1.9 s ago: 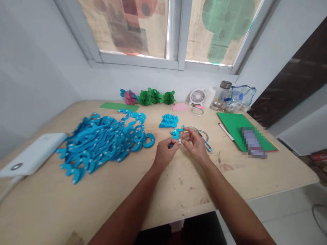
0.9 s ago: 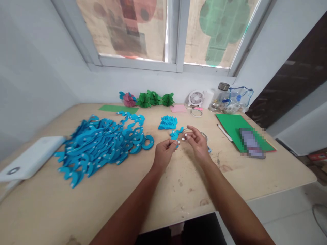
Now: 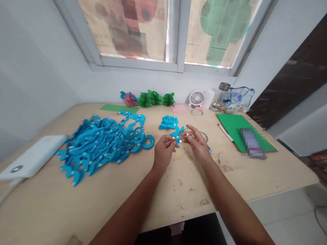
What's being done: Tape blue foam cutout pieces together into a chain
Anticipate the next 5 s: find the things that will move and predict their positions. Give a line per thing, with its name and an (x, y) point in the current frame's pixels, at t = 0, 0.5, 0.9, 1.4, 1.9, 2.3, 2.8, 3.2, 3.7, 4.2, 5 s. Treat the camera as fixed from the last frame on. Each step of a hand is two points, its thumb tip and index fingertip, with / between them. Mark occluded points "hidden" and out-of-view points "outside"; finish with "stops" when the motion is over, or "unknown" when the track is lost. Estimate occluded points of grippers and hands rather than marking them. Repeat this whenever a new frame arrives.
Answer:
left hand: (178, 141)/(174, 141) (180, 140)/(174, 141) (178, 139)/(178, 141) (178, 141)/(179, 143) (178, 141)/(179, 142) (178, 141)/(179, 142) (178, 141)/(179, 142) (178, 142)/(178, 144) (177, 142)/(177, 143) (178, 142)/(179, 143) (177, 141)/(171, 135)
right hand: (189, 136)/(187, 126) (186, 138)/(185, 125) (190, 135)/(189, 125) (186, 138)/(185, 127) (185, 139)/(184, 127) (184, 139)/(184, 127) (183, 141)/(182, 128) (182, 142)/(180, 129) (186, 138)/(187, 127) (190, 135)/(190, 123) (186, 138)/(185, 127)

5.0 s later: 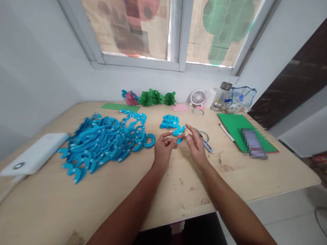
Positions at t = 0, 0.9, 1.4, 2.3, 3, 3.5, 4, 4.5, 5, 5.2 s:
blue foam cutout chain piece: (179, 140) (171, 141) (174, 143) (178, 150) (180, 152) (179, 151) (179, 149) (180, 150) (181, 146) (181, 145)
left hand: (178, 140)/(172, 134) (174, 139)/(167, 136) (172, 137)/(168, 135) (181, 144)/(181, 141) (184, 146)/(184, 144) (183, 144)/(181, 145) (181, 145)/(181, 142) (183, 146)/(182, 147) (186, 148)/(183, 141) (187, 148)/(185, 141)
right hand: (187, 137)/(186, 126) (175, 149)/(173, 132) (187, 138)/(185, 126) (188, 135)/(184, 134) (185, 138)/(185, 130) (183, 139)/(184, 130) (189, 133)/(189, 128) (185, 138)/(187, 128) stops

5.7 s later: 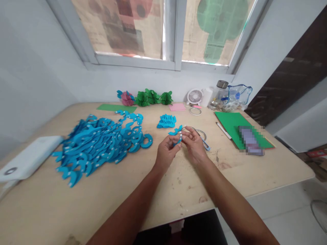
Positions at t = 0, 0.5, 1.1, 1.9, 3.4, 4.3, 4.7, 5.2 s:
blue foam cutout chain piece: (177, 143) (177, 143) (174, 146) stops
left hand: (182, 145)/(180, 140) (183, 146)/(179, 141) (178, 142)/(178, 140) (176, 140)/(176, 140) stops

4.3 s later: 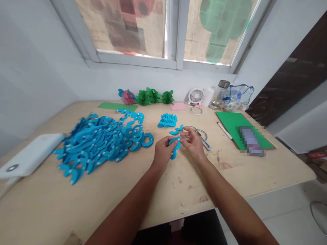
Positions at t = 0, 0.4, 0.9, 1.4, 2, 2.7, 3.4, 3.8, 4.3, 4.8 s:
left hand: (179, 141)/(178, 141) (179, 141)/(177, 144) (177, 139)/(176, 144) (178, 139)/(176, 142) (177, 141)/(176, 142) (177, 141)/(176, 143) (175, 142)/(173, 145) stops
right hand: (181, 141)/(183, 129) (179, 139)/(182, 129) (181, 139)/(183, 129) (181, 139)/(180, 134) (180, 141)/(177, 142) (181, 141)/(179, 143) (180, 140)/(181, 145) (180, 140)/(181, 144) stops

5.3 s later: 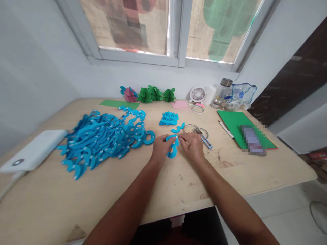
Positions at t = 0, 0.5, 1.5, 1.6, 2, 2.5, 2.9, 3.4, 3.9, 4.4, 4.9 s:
right hand: (180, 138)/(177, 139) (182, 138)/(179, 138) (182, 138)/(179, 138) (182, 138)/(179, 138) (184, 137)/(181, 137) (184, 137)/(183, 128) (183, 138)/(181, 128) stops

